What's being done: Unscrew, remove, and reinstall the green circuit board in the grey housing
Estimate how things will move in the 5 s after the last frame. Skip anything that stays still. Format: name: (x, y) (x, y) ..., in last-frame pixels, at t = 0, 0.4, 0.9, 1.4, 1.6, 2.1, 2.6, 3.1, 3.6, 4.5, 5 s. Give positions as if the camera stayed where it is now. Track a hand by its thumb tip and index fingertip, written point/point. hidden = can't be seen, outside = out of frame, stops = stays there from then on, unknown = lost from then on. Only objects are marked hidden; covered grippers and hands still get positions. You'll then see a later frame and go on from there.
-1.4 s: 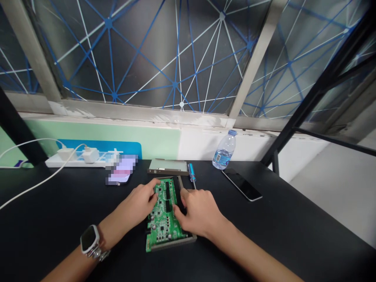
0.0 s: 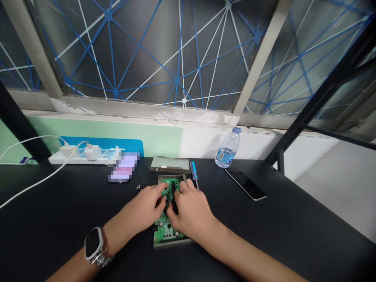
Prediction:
green circuit board: (169, 213) (171, 214) (175, 213) (176, 212) (175, 212) (175, 212) (176, 212) (174, 212) (182, 211) stops
grey housing tray: (174, 212) (176, 212) (179, 212) (178, 211) (178, 212) (177, 211) (178, 212) (176, 211) (177, 216) (184, 210) (187, 211)
small screw: hidden hidden hidden hidden hidden hidden (158, 191) (168, 189) hidden hidden hidden
left hand: (164, 197)/(169, 191) (165, 198)/(170, 191) (161, 189)/(166, 184) (144, 190)/(147, 191) (147, 194)/(150, 194) (147, 193)/(148, 196) (153, 191)/(157, 194) (165, 188)/(169, 189) unknown
right hand: (171, 204)/(177, 203) (176, 201)/(180, 204) (186, 200)/(189, 191) (192, 210)/(189, 186) (194, 212)/(188, 187) (196, 219)/(187, 187) (190, 206)/(193, 181) (188, 203)/(186, 189) (154, 205)/(146, 205) (132, 226)/(129, 218) (129, 228)/(132, 218)

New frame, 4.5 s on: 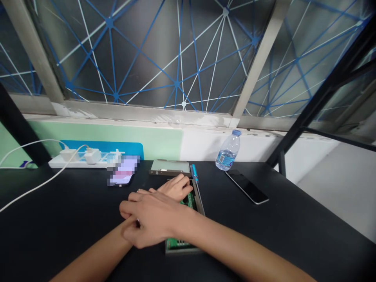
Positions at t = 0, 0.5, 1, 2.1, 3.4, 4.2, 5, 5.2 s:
blue-handled screwdriver: (196, 179) (196, 179) hidden (189, 158) (187, 141) (173, 138) (169, 146) (170, 146)
left hand: (185, 188)/(190, 191) (186, 190)/(190, 192) (175, 187)/(181, 189) (171, 185)/(172, 187) (168, 185)/(171, 176) (167, 181)/(171, 178) (166, 180)/(170, 181) (166, 180)/(170, 182)
right hand: (132, 232)/(129, 223) (129, 234)/(132, 223) (175, 178)/(170, 178) (184, 157)/(189, 162) (178, 152)/(182, 154) (168, 152)/(168, 157) (166, 157)/(166, 162) (165, 158)/(167, 162)

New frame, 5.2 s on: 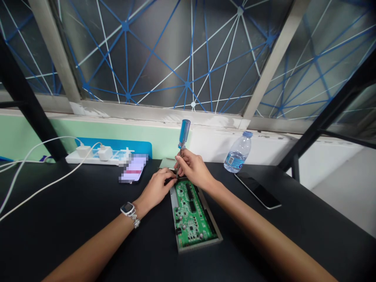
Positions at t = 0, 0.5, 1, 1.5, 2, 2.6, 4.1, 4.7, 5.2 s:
left hand: (176, 179)/(179, 181) (182, 174)/(180, 176) (182, 174)/(184, 178) (182, 173)/(179, 172) (180, 173)/(182, 178) (182, 172)/(179, 172) (181, 173)/(186, 174) stops
right hand: (177, 157)/(178, 162) (175, 160)/(180, 166) (176, 162)/(172, 158) (175, 161)/(176, 164) (174, 163)/(172, 160) (174, 160)/(179, 162) (175, 160)/(177, 159) (181, 153)/(179, 149) (179, 152)/(187, 151)

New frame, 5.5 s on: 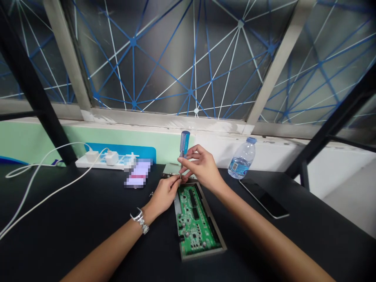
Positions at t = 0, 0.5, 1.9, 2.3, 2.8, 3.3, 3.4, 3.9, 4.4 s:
green circuit board: (194, 221) (194, 221) (194, 221) (185, 225) (175, 227) stops
grey housing tray: (196, 220) (196, 220) (196, 220) (187, 224) (177, 227) stops
blue-handled screwdriver: (183, 157) (185, 157) (184, 158) (197, 156) (194, 160) (195, 158) (198, 158) (202, 157) (205, 156)
left hand: (182, 180)/(188, 181) (182, 180)/(189, 181) (177, 187)/(184, 184) (168, 185)/(176, 188) (153, 190)/(154, 190) (151, 191)/(152, 195) (154, 190)/(155, 193) (156, 192)/(158, 191) (162, 192)/(162, 192)
right hand: (181, 159)/(188, 155) (183, 159)/(188, 158) (180, 161)/(179, 161) (194, 155)/(191, 157) (192, 157)/(189, 162) (194, 156)/(190, 161) (197, 154)/(193, 160) (202, 152)/(197, 158) (196, 155)/(200, 157)

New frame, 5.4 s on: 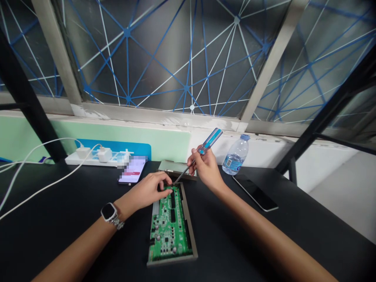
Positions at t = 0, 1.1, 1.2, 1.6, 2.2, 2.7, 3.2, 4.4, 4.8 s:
blue-handled screwdriver: (202, 151) (198, 150) (198, 151) (193, 153) (187, 153) (184, 153) stops
small screw: (172, 189) (182, 184) (183, 183) (180, 184) (179, 184) hidden hidden hidden hidden
left hand: (171, 190)/(170, 187) (183, 185)/(181, 186) (183, 183)/(182, 184) (180, 184)/(181, 186) (178, 185)/(179, 187) (184, 181)/(180, 180) (182, 180)/(185, 180) (182, 178)/(183, 179) (181, 178)/(185, 183)
right hand: (193, 149)/(197, 153) (189, 152)/(192, 153) (188, 153)/(191, 154) (185, 155)/(187, 157) (179, 157)/(182, 157) (176, 158)/(180, 159) (176, 161)/(180, 162) (175, 168)/(180, 169) (179, 167)/(175, 165)

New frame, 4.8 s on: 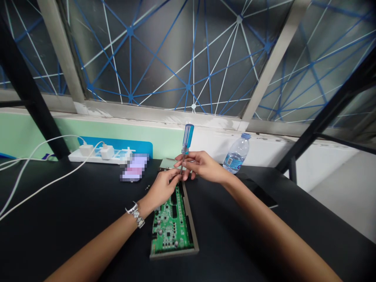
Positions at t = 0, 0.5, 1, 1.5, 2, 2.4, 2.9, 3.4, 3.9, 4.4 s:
left hand: (182, 175)/(186, 180) (185, 177)/(182, 173) (185, 176)/(186, 177) (186, 178)/(187, 173) (183, 175)/(187, 175) (184, 175)/(190, 175) (184, 175)/(189, 173) (183, 176)/(189, 172) (180, 180)/(184, 176) (172, 180)/(176, 184)
right hand: (182, 164)/(177, 162) (178, 164)/(182, 165) (178, 165)/(178, 159) (181, 165)/(179, 166) (179, 161)/(180, 163) (180, 159)/(183, 163) (186, 157)/(187, 154) (183, 154)/(193, 155) (185, 155)/(189, 156) (183, 155)/(192, 159)

